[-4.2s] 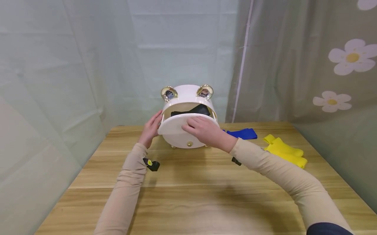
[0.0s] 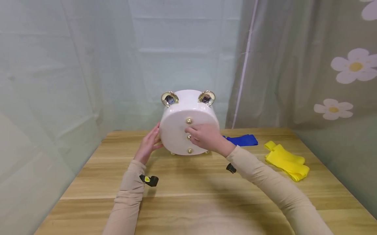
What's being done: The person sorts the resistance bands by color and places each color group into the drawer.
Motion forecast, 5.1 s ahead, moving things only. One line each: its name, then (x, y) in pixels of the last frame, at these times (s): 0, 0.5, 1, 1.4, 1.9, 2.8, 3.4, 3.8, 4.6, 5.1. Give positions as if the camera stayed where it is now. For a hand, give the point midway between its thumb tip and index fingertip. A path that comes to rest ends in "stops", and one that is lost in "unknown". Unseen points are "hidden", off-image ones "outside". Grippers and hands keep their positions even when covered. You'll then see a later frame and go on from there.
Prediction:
white middle drawer with gold knob: (187, 136) (188, 136) (188, 137) (189, 139) (190, 141) (189, 145) stops
right hand: (182, 134) (181, 137) (181, 137) (182, 142) (182, 147) (182, 156) (181, 160) (182, 159) (219, 134) (226, 133)

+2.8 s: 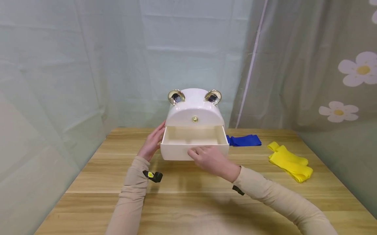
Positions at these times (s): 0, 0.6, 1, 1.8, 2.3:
right hand: (188, 154) (187, 157) (188, 157) (226, 133) (230, 132)

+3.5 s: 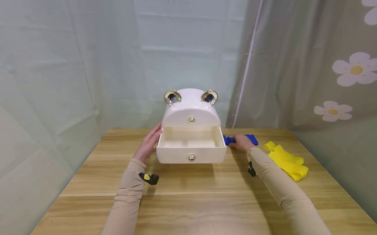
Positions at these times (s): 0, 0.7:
right hand: (226, 145) (231, 137)

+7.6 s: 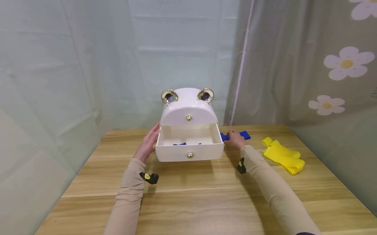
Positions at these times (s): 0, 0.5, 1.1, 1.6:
right hand: (220, 139) (220, 139) (229, 132) (233, 124)

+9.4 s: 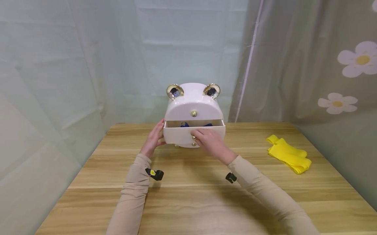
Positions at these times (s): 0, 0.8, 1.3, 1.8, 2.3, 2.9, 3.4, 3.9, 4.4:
right hand: (186, 137) (186, 131) (186, 131) (186, 131) (187, 131) (186, 145) stops

